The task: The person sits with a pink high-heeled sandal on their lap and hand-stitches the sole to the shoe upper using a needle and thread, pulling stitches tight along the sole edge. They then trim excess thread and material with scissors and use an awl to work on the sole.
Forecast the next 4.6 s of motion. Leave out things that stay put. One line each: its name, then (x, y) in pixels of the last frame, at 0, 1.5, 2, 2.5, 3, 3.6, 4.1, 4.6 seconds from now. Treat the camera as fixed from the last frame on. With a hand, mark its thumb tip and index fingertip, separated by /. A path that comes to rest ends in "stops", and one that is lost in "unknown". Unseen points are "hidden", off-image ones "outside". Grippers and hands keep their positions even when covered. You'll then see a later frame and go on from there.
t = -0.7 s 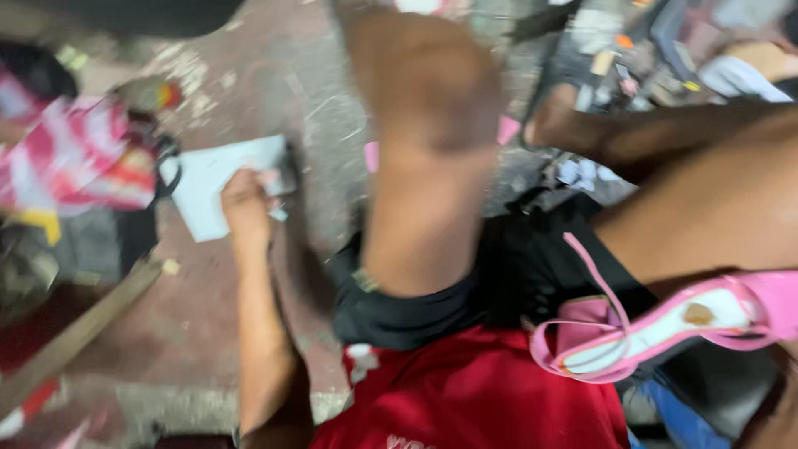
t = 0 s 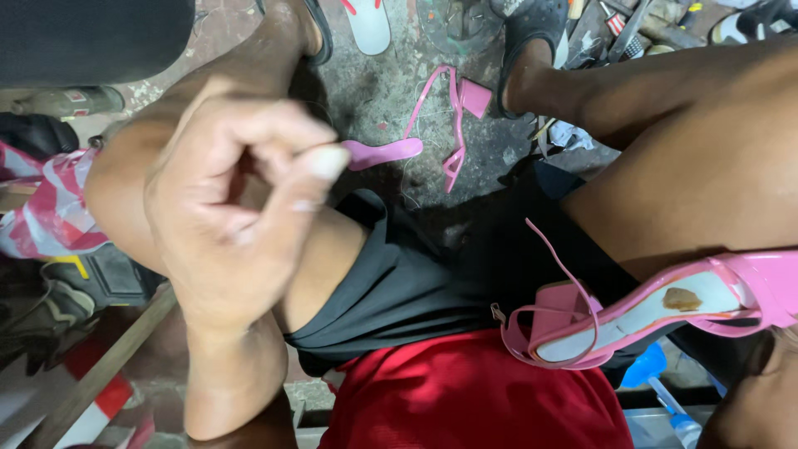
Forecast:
pink high-heeled sandal with white inner sole: (655, 312) (640, 361) (646, 359) (635, 306) (619, 269) (587, 297) (498, 281) (474, 235)
awl with yellow wooden handle: hidden hidden hidden hidden hidden (673, 293) (546, 249) (526, 224)
left hand: (320, 153)/(301, 165) (428, 150)/(400, 147) (425, 137)/(412, 136) (415, 27)/(414, 37) (428, 39)/(435, 51) (508, 277)/(482, 158) (510, 295)/(484, 204) (514, 264)/(476, 169)
right hand: (706, 316)/(709, 309) (686, 344)/(689, 336) (684, 338)/(686, 332) (677, 325)/(680, 318) (688, 251)/(690, 244) (649, 303)/(652, 297) (727, 279)/(748, 237) (634, 135)/(623, 136)

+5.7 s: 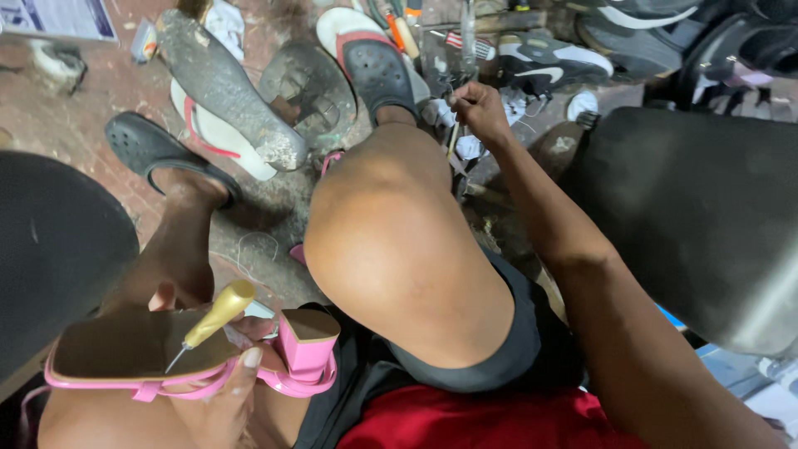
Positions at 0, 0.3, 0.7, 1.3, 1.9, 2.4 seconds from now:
pink high-heeled sandal with white inner sole: (193, 355) (216, 377) (195, 430) outside outside outside
awl with yellow wooden handle: (214, 319) (234, 329) (163, 383) outside hidden hidden
left hand: (252, 353)/(209, 311) (276, 375)/(195, 320) (241, 428)/(177, 370) outside/(154, 441) outside outside
right hand: (444, 92)/(445, 96) (497, 116)/(496, 119) (530, 177)/(522, 175) (601, 146)/(608, 139) (323, 366)/(318, 339) (335, 222)/(353, 209)

